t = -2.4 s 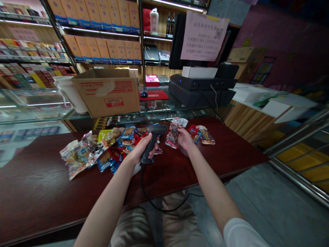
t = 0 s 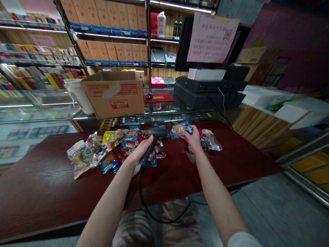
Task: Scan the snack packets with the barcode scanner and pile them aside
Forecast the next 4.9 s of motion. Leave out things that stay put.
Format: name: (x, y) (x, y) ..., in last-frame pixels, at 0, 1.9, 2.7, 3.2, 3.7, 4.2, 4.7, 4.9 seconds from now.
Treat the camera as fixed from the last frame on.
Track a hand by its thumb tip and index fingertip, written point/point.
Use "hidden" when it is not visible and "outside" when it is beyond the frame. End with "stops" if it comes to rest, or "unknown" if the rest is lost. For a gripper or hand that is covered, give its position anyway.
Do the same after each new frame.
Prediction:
black barcode scanner: (154, 141) (133, 135) (159, 144) (152, 140) (143, 138) (133, 137) (151, 140) (160, 146)
blue snack packet: (181, 130) (191, 135) stops
blue snack packet: hidden (168, 130) (178, 131) (190, 129) (186, 132) (190, 134) stops
blue snack packet: hidden hidden hidden hidden (161, 135) (170, 134) (183, 133) (183, 133)
left hand: (154, 136)/(159, 143) (131, 126)/(140, 131) (160, 139)/(165, 148) (154, 135)/(160, 142) unknown
right hand: (182, 130)/(187, 129) (167, 131)/(170, 129) (182, 127)/(178, 127) (192, 127)/(195, 122) (181, 131)/(182, 127) unknown

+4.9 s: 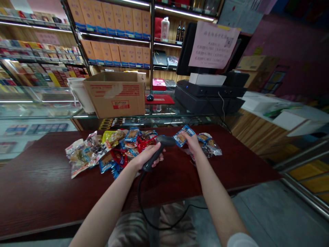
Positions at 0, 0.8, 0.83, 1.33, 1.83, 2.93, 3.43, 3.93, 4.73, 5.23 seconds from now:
black barcode scanner: (159, 148) (138, 142) (138, 143) (148, 139) (142, 137) (157, 143) (148, 139) (136, 140) (140, 135) (145, 138)
blue snack packet: (184, 136) (202, 135) (201, 138) (201, 138) (201, 138) (201, 138) hidden hidden hidden hidden
red snack packet: (149, 143) (149, 143) (149, 143) (161, 142) (166, 143) (173, 137) (204, 129) (202, 141) stops
clear packet of dark snack: hidden hidden hidden hidden hidden hidden (164, 143) (163, 142) (169, 128) (166, 130)
left hand: (161, 142)/(165, 151) (141, 130)/(145, 137) (141, 130)/(144, 137) (148, 130)/(153, 138) (141, 128)/(148, 136) (158, 138)/(162, 147) (148, 131)/(153, 140) (135, 127)/(143, 132) (138, 127)/(147, 134) (145, 130)/(151, 140)
right hand: (181, 132)/(182, 132) (197, 132)/(209, 128) (198, 133)/(211, 128) (165, 141)/(167, 138) (169, 141)/(170, 139) (176, 137)/(174, 133) (198, 132)/(203, 128) (165, 143)/(169, 143) (172, 138)/(178, 135) (170, 139)/(176, 135)

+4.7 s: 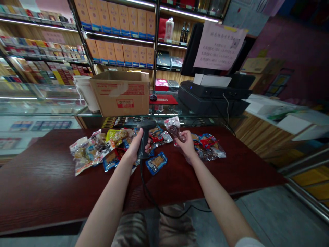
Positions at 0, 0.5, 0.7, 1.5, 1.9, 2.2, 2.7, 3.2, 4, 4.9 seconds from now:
black barcode scanner: (144, 134) (149, 138) (150, 138) (138, 140) (141, 138) (155, 139) (160, 142) (134, 139) (132, 138) (158, 141)
clear packet of dark snack: (174, 128) (171, 130) (181, 127) (210, 151) hidden hidden hidden hidden hidden hidden
clear packet of dark snack: (162, 139) (162, 139) (162, 139) (161, 139) (172, 135) (181, 142) (178, 144) (198, 140) (181, 145) (181, 145)
red snack packet: hidden hidden hidden hidden (157, 139) (157, 139) (157, 139) (157, 139) (163, 137) (184, 135)
left hand: (143, 127)/(151, 134) (149, 130)/(155, 140) (148, 130)/(155, 138) (140, 128)/(143, 136) (142, 128)/(148, 134) (154, 134)/(158, 143) (160, 137)/(164, 145) (136, 126)/(142, 134) (132, 126)/(139, 135) (158, 137)/(166, 140)
right hand: (176, 139)/(182, 135) (174, 140)/(179, 136) (183, 136)/(188, 131) (166, 142)/(171, 140) (181, 132)/(183, 133) (187, 131)/(189, 132) (181, 133)/(182, 133) (210, 134)/(213, 127) (163, 142)/(166, 135) (181, 137)/(185, 131)

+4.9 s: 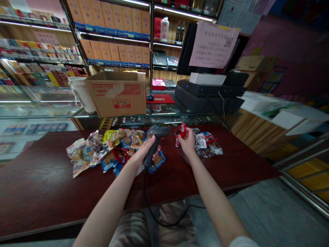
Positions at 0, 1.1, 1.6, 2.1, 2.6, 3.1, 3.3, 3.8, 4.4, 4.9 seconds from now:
black barcode scanner: (156, 140) (137, 137) (130, 136) (130, 138) (140, 134) (156, 140) (147, 138) (129, 137) (131, 137) (156, 143)
red snack packet: (181, 133) (197, 133) (189, 136) (193, 135) (193, 135) (193, 135) hidden hidden hidden hidden
blue snack packet: hidden hidden hidden (153, 135) (170, 133) (171, 139) (189, 134) (192, 136) stops
blue snack packet: hidden hidden hidden hidden hidden hidden hidden (152, 131) (161, 132) (180, 132)
left hand: (156, 135)/(163, 139) (135, 125)/(144, 131) (128, 124)/(136, 130) (127, 124)/(135, 131) (139, 127)/(147, 133) (155, 136)/(160, 144) (147, 130)/(154, 137) (128, 125)/(135, 131) (130, 125)/(137, 132) (158, 136)/(163, 143)
right hand: (179, 136)/(183, 129) (197, 133)/(202, 127) (185, 138)/(185, 136) (151, 137)/(157, 138) (170, 133)/(174, 134) (173, 139)/(177, 139) (190, 135)/(192, 130) (164, 127)/(165, 127) (160, 132)/(163, 129) (183, 128)/(185, 128)

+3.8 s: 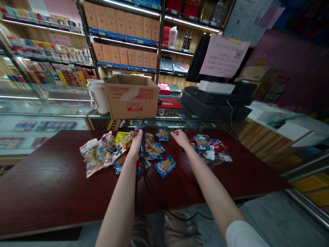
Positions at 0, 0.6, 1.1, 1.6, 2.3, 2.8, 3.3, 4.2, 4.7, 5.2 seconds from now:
black barcode scanner: (142, 140) (144, 140) (171, 148) (171, 148) (145, 141) (147, 140) (164, 143) (100, 130) (108, 139) (129, 141)
blue snack packet: (162, 135) (170, 136) (192, 138) (192, 138) (187, 137) (187, 137) hidden hidden hidden hidden
blue snack packet: hidden (162, 135) (162, 135) (162, 135) (162, 135) (170, 137) (185, 139) (188, 138) stops
blue snack packet: (165, 166) (165, 166) (165, 166) (165, 166) (165, 166) (165, 166) (165, 166) (165, 166) (165, 150) (172, 147)
yellow snack packet: (123, 139) (123, 139) (123, 139) (123, 139) (123, 139) (123, 139) (123, 139) (123, 139) (124, 141) (142, 142)
large clear snack packet: (93, 159) (93, 159) (93, 159) (93, 159) (93, 159) (93, 159) (93, 159) (100, 159) (81, 165) (99, 162)
left hand: (142, 128)/(147, 134) (145, 129)/(149, 135) (173, 141)/(176, 148) (173, 142)/(175, 151) (146, 129)/(149, 136) (148, 129)/(151, 136) (166, 136)/(171, 145) (107, 126)/(105, 131) (112, 137)/(111, 141) (135, 139)/(132, 143)
right hand: (174, 132)/(175, 132) (169, 136)/(173, 133) (195, 134)/(196, 134) (195, 135)/(196, 132) (171, 136)/(172, 135) (170, 139)/(173, 136) (183, 143)/(188, 141) (175, 148)/(176, 139) (162, 151)/(164, 149) (170, 146)/(174, 148)

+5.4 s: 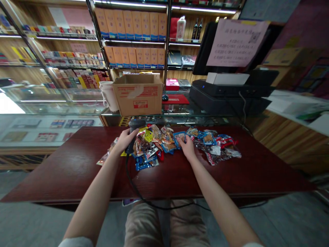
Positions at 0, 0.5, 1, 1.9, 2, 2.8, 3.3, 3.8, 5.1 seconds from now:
black barcode scanner: (134, 131) (166, 137) (154, 133) (143, 132) (144, 132) (154, 134) (155, 133) (138, 129) (160, 137)
blue snack packet: (180, 139) (181, 136) (192, 133) (205, 137) (205, 137) (205, 137) hidden hidden hidden
clear packet of tan snack: hidden hidden hidden (168, 133) (168, 133) (180, 127) (185, 126) (209, 132) (203, 138)
blue snack packet: hidden hidden (171, 146) (171, 146) (171, 146) (171, 146) (171, 146) (171, 146) (180, 132)
left hand: (139, 130)/(135, 136) (172, 133)/(170, 139) (155, 127)/(158, 136) (144, 124)/(150, 129) (145, 124)/(151, 130) (155, 129)/(159, 138) (156, 128)/(160, 137) (135, 120)/(145, 127) (162, 131)/(167, 139)
right hand: (178, 138)/(180, 139) (179, 138)/(179, 134) (190, 134)/(196, 126) (173, 140)/(173, 139) (175, 140)/(176, 138) (182, 135)/(184, 130) (190, 134)/(192, 124) (207, 134)/(209, 129) (182, 134)/(181, 131)

